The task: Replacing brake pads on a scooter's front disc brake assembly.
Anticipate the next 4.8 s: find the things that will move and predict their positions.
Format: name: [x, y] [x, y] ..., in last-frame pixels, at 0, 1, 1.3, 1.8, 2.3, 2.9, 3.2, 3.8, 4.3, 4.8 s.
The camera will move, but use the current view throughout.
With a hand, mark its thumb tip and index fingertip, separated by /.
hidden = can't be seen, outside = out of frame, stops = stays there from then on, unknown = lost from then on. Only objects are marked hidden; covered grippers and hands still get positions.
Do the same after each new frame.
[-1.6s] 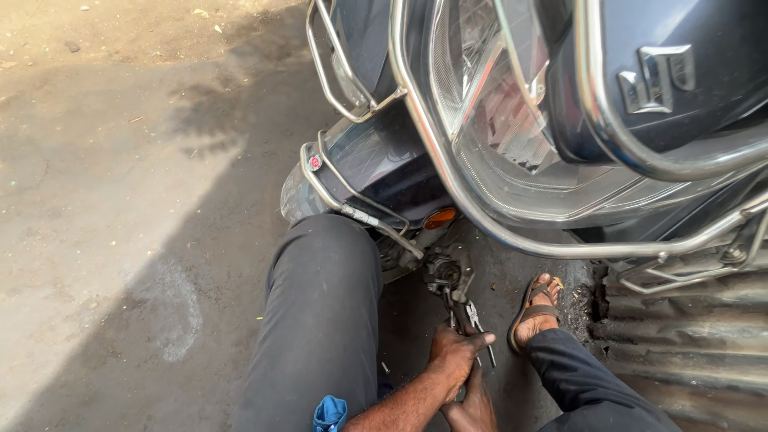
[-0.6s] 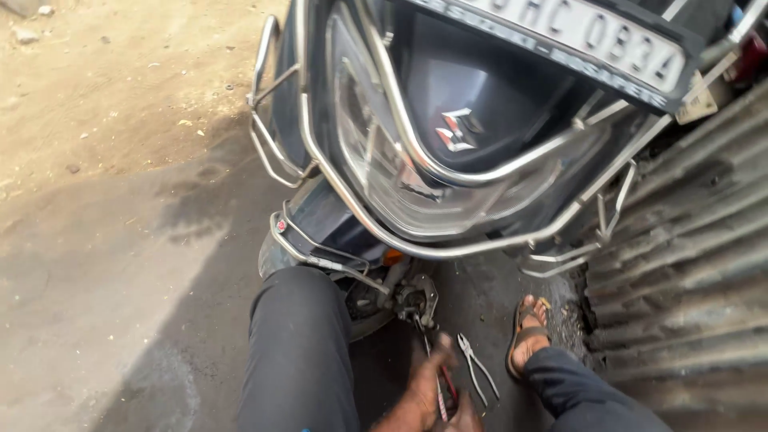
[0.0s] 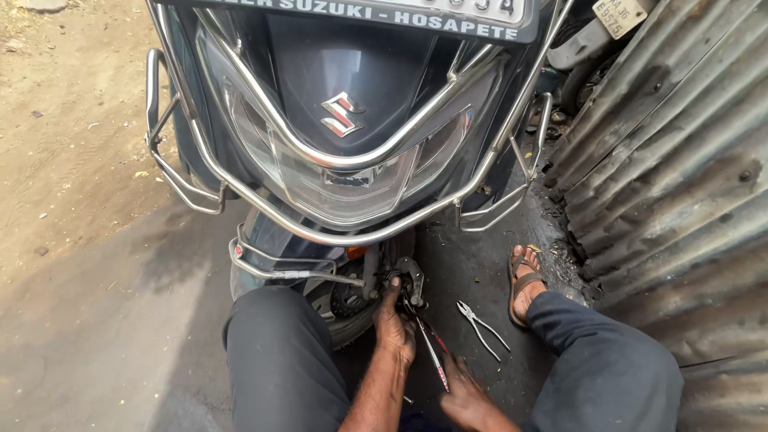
left hand: [397, 281]/[402, 281] [385, 279]/[398, 284] [387, 278]/[403, 283] [383, 277]/[403, 281] [389, 276]/[405, 282] [392, 288]/[397, 289] [458, 322]/[451, 332] [457, 326]/[445, 323] [461, 327]/[442, 329] [472, 334]/[450, 334]
right hand: [449, 397]/[450, 352] [443, 403]/[449, 340] [443, 402]/[450, 338] [441, 392]/[467, 342] [446, 380]/[453, 347] [439, 378]/[447, 347] [435, 376]/[456, 349] [436, 400]/[461, 349] [426, 396]/[454, 344] [437, 391]/[446, 357]

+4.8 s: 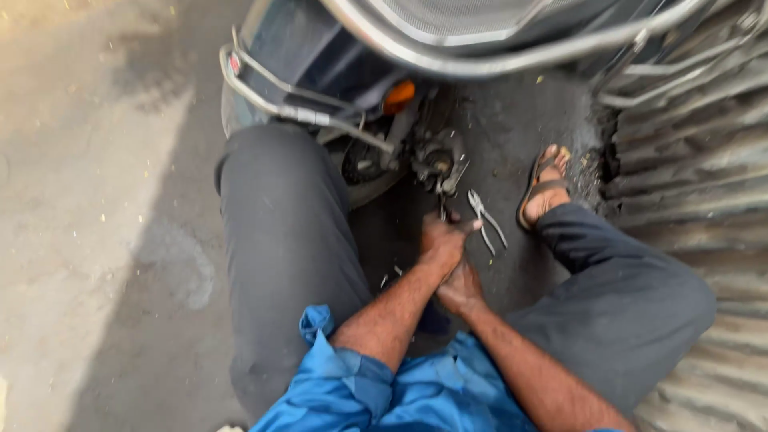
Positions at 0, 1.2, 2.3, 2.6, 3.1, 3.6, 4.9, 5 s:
red-handled water pump pliers: [444, 214] [438, 260] [458, 258] stops
brake caliper: [438, 162] [417, 171] [410, 153] [425, 154] [416, 167] [414, 173] [427, 173] [431, 174]
left hand: [481, 226]/[457, 222] [418, 155]/[426, 157] [401, 139]/[423, 144] [418, 152]/[429, 147] [413, 152]/[420, 155] [411, 171]/[418, 167] [434, 182]/[419, 167] [429, 177]/[406, 161]
right hand: [426, 270]/[442, 242] [453, 298]/[461, 262] [749, 360]/[764, 304] [538, 207]/[545, 147] [450, 181]/[429, 157] [445, 188]/[424, 163] [440, 142]/[425, 147] [441, 147]/[428, 148]

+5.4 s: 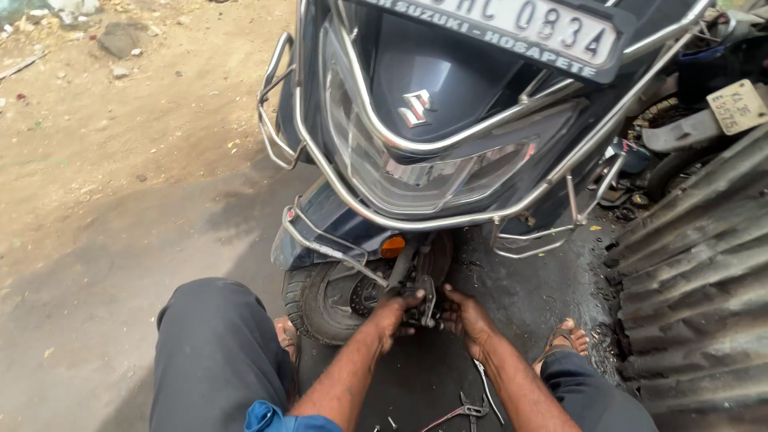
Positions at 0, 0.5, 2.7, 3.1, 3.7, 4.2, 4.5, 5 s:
brake caliper: [426, 302] [414, 303] hidden [411, 311] [410, 307] [420, 294] stops
clear plastic bag: hidden hidden [403, 305] [475, 342] [481, 353] [459, 356] [429, 349] [403, 367]
left hand: [424, 294]/[416, 297] [397, 291]/[405, 294] [386, 255]/[389, 250] [400, 314]/[403, 305] [401, 317]/[394, 303] [458, 358]/[453, 358] [430, 349]/[431, 341] [403, 352]/[401, 363]
right hand: [443, 287]/[430, 298] [435, 316]/[434, 318] [430, 310]/[423, 293] [481, 354]/[482, 335] [492, 348]/[488, 342] [480, 346]/[479, 351] [490, 357]/[491, 364] [428, 353]/[419, 361]

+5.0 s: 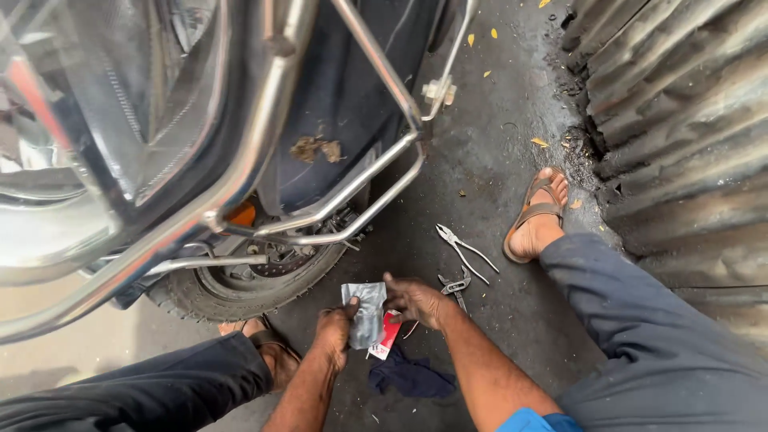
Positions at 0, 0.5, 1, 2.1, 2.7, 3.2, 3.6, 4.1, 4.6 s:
clear plastic bag: [364, 313] [382, 292] [382, 294] [372, 327] [419, 332] [342, 340] [383, 325] [324, 336] [367, 358]
brake pad: hidden hidden hidden hidden hidden hidden hidden [373, 295] [328, 321]
brake pad: hidden hidden hidden hidden hidden hidden hidden [388, 327] [378, 352]
left hand: [355, 299]/[361, 307] [370, 315]/[372, 314] [354, 322]/[358, 319] [364, 338]/[354, 335] [390, 416]/[370, 422] [310, 336]/[314, 331] [370, 365]/[360, 339] [303, 341]/[293, 330] [316, 311]/[317, 301]
right hand: [384, 286]/[381, 295] [389, 277]/[386, 280] [389, 298]/[391, 283] [363, 324]/[364, 322] [444, 266]/[443, 264] [355, 339]/[351, 335] [392, 301]/[368, 309] [394, 302]/[388, 284] [382, 318]/[374, 306]

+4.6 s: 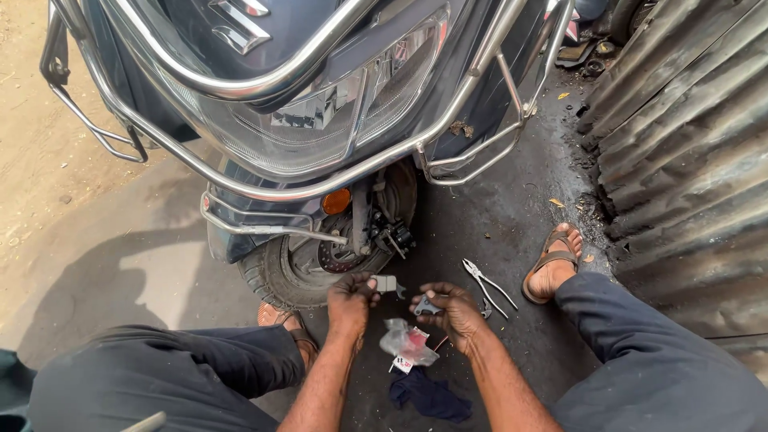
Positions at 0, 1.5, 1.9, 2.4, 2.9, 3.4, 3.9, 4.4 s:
brake caliper: [394, 236] [394, 236] [394, 236] [407, 252] [404, 249] [390, 241] [391, 244] [397, 251]
brake pad: [386, 284] hidden [446, 315] stops
brake pad: [426, 307] hidden [456, 318] stops
T-handle socket wrench: [146, 424] [407, 310] [432, 299] [491, 281] [547, 250] [500, 246] [490, 249] [480, 250]
left hand: [374, 281]/[374, 275] [402, 345]/[390, 348] [420, 312]/[407, 316] [388, 254]/[390, 249] [380, 233]/[396, 243] [367, 234]/[388, 242] [370, 239]/[390, 246] [382, 243]/[376, 242]
right hand: [427, 290]/[419, 285] [453, 297]/[452, 303] [453, 282]/[456, 285] [524, 256]/[524, 267] [605, 243]/[593, 249] [562, 231]/[549, 241] [550, 233]/[543, 232] [529, 224]/[544, 235]

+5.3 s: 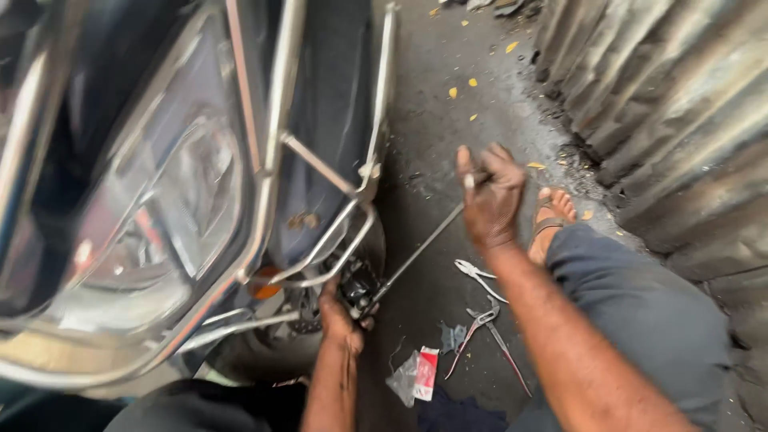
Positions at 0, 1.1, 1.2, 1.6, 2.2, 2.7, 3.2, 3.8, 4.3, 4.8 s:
brake caliper: [358, 292] [341, 294] [349, 290] [352, 279] [336, 313] [322, 327] [318, 325] [334, 311] hidden hidden
T-handle socket wrench: [428, 241] [422, 217] [423, 230] [446, 225] [444, 246] [444, 246] [444, 246] [444, 246] [452, 225] [446, 242]
small caliper bolt: hidden hidden hidden hidden [373, 290] [376, 295] [380, 292] [439, 269] [465, 220] hidden
left hand: [336, 270]/[357, 270] [323, 263]/[343, 269] [328, 262]/[346, 273] [325, 259]/[341, 276] [332, 266]/[353, 282] [325, 276]/[348, 280] [324, 273]/[348, 278] [322, 287]/[333, 283] unknown
right hand: [460, 149]/[471, 167] [415, 209]/[415, 196] [411, 218]/[411, 216] [422, 229]/[434, 224] [369, 299]/[369, 303] [376, 300]/[376, 296] [377, 295]/[380, 299] [434, 260]/[433, 267] [454, 230]/[458, 237] [455, 235]/[453, 237]

